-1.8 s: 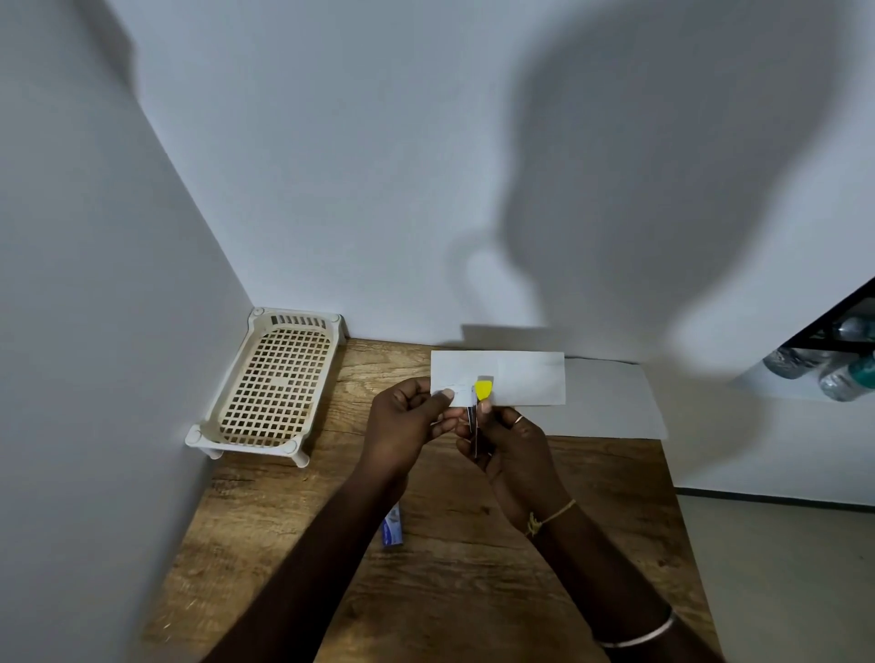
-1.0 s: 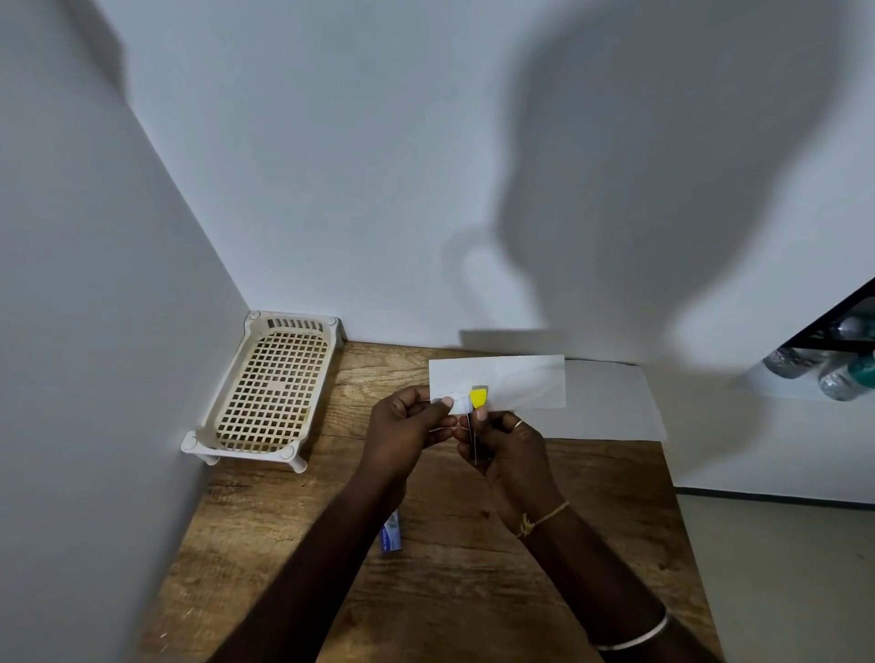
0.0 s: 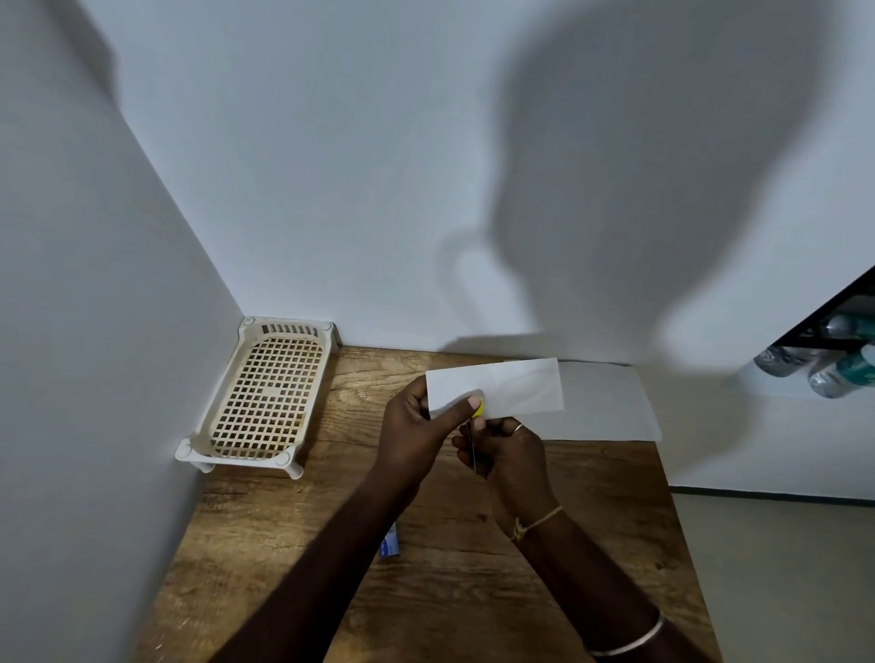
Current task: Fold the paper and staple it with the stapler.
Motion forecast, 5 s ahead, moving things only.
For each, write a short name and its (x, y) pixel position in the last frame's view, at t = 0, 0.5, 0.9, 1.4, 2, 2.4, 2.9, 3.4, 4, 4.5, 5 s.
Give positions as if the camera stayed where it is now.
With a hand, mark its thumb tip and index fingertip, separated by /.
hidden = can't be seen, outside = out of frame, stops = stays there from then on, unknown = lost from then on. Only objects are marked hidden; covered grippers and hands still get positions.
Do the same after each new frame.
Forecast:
folded white paper: (495, 387) (495, 393) (493, 396) (492, 396) (498, 401) (484, 405) (488, 417) (484, 405) (484, 409) (482, 422) (483, 428)
yellow and white stapler: (474, 429) (474, 432) (473, 431) (482, 434) (486, 441) (478, 444) (480, 454) (479, 460) (506, 475) (512, 501) (516, 508)
left hand: (476, 401)/(467, 378) (466, 397)/(466, 388) (455, 394)/(463, 390) (465, 407)/(464, 395) (470, 414)/(465, 396) (455, 416)/(450, 401) (458, 418)/(454, 405) (453, 410)/(449, 398) (454, 416)/(449, 406) (453, 429)/(448, 420) (456, 434)/(448, 424)
right hand: (470, 418)/(465, 421) (470, 422)/(463, 426) (475, 423)/(462, 424) (469, 439)/(477, 438) (476, 445)/(479, 441) (467, 450)/(473, 440) (466, 465)/(478, 451) (470, 473)/(477, 461) (494, 496)/(512, 488) (516, 518)/(509, 481) (513, 527)/(506, 484)

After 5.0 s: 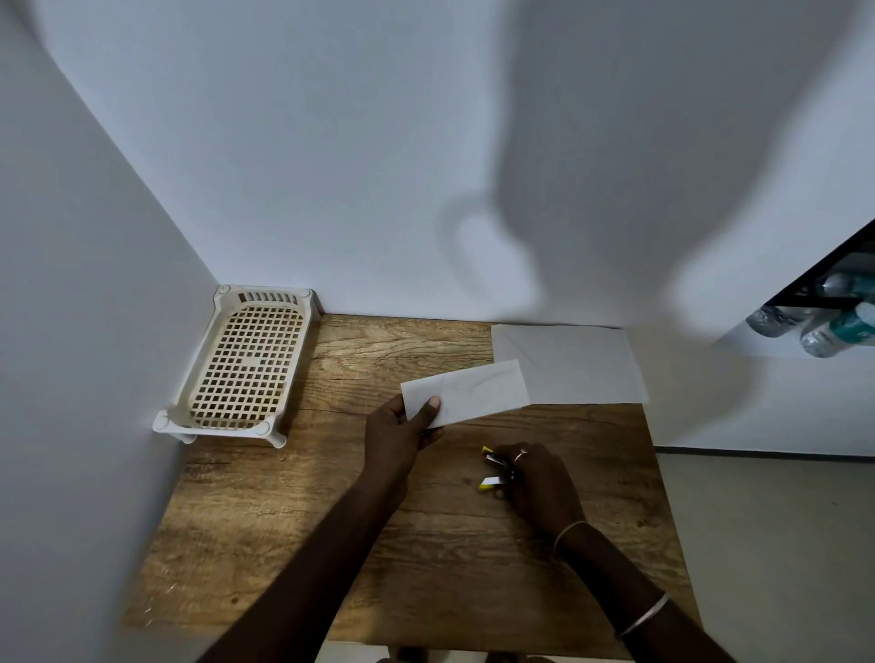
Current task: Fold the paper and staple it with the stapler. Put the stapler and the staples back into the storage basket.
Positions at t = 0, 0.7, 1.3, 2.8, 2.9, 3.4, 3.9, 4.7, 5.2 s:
folded white paper: (466, 394) (459, 388) (453, 368) (443, 385) (443, 381) (446, 332) stops
left hand: (437, 400)/(430, 390) (429, 393)/(422, 383) (413, 373)/(400, 365) (432, 435)/(424, 400) (432, 431)/(423, 396) (435, 372)/(426, 345) (429, 366)/(426, 337) (348, 502)/(349, 472) (376, 524)/(360, 474)
right hand: (498, 490)/(492, 449) (537, 376)/(514, 386) (498, 374)/(507, 371) (445, 422)/(450, 400) (446, 418)/(450, 397) (449, 363)/(453, 345) (452, 357)/(456, 339) (402, 476)/(397, 464) (373, 482)/(373, 476)

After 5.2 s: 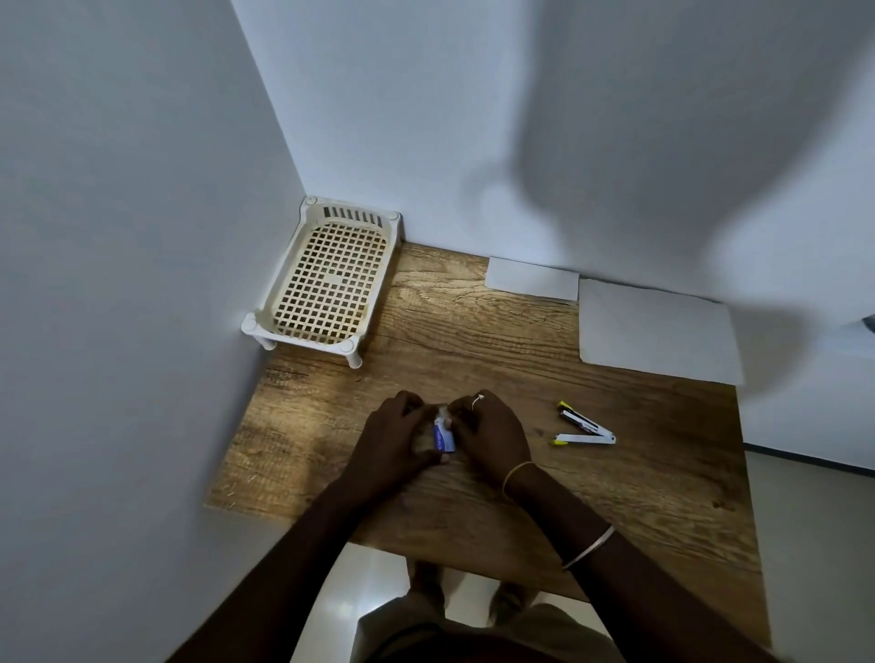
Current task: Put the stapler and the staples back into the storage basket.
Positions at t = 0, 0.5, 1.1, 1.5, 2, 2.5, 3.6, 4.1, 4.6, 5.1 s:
yellow and white stapler: (585, 428) (585, 428) (585, 428) (585, 428) (585, 428) (585, 428) (585, 428) (585, 428) (574, 429) (538, 404)
small blue staple box: (444, 435) (442, 433) (441, 431) (443, 431) (442, 431) (443, 433) (501, 414) (602, 424) (596, 432) (563, 408)
left hand: (450, 456)/(435, 407) (446, 457)/(434, 404) (441, 449)/(434, 397) (441, 449)/(439, 398) (438, 447)/(442, 402) (438, 447)/(443, 408) (495, 430)/(477, 410) (558, 456)/(563, 390) (569, 446)/(578, 395) (528, 416)/(542, 372)
right hand: (449, 416)/(448, 411) (450, 416)/(449, 411) (453, 409)/(447, 412) (453, 412)/(449, 414) (456, 409)/(450, 415) (454, 415)/(452, 420) (486, 414)/(503, 418) (589, 428)/(593, 412) (590, 434)/(587, 413) (555, 421)/(552, 394)

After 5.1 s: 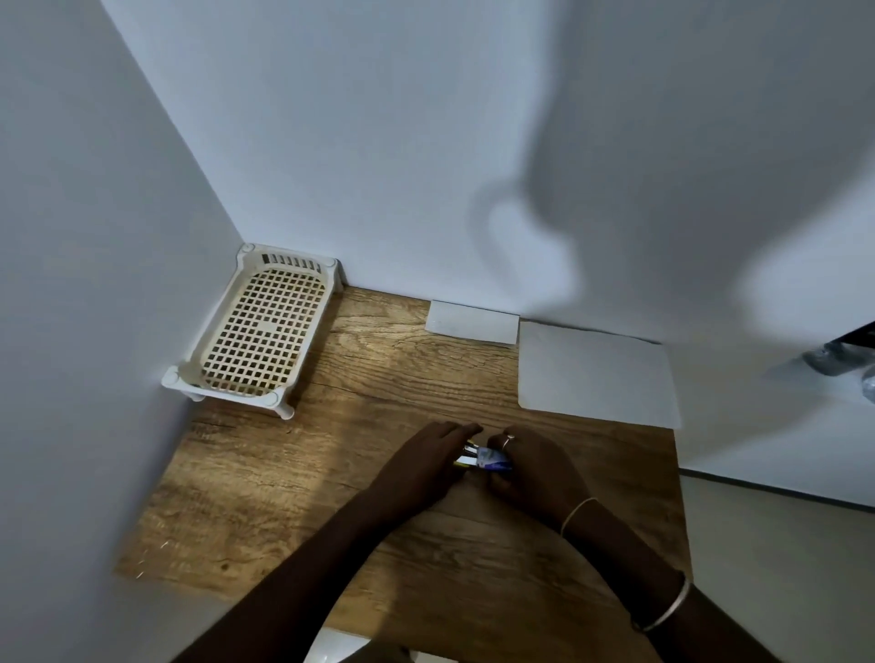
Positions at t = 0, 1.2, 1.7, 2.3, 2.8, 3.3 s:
yellow and white stapler: (469, 457) (263, 279) (274, 278) (280, 285) stops
small blue staple box: (494, 461) (279, 285) (288, 286) (264, 320) (257, 333) (262, 335)
left hand: (458, 469)/(474, 422) (250, 301)/(269, 289) (255, 303)/(273, 278) (236, 327)/(248, 309) (238, 347)/(247, 330) (249, 337)/(251, 325)
right hand: (485, 474)/(485, 445) (277, 302)/(290, 287) (288, 292)/(298, 285) (261, 324)/(273, 318) (250, 336)/(268, 335) (262, 329)/(288, 321)

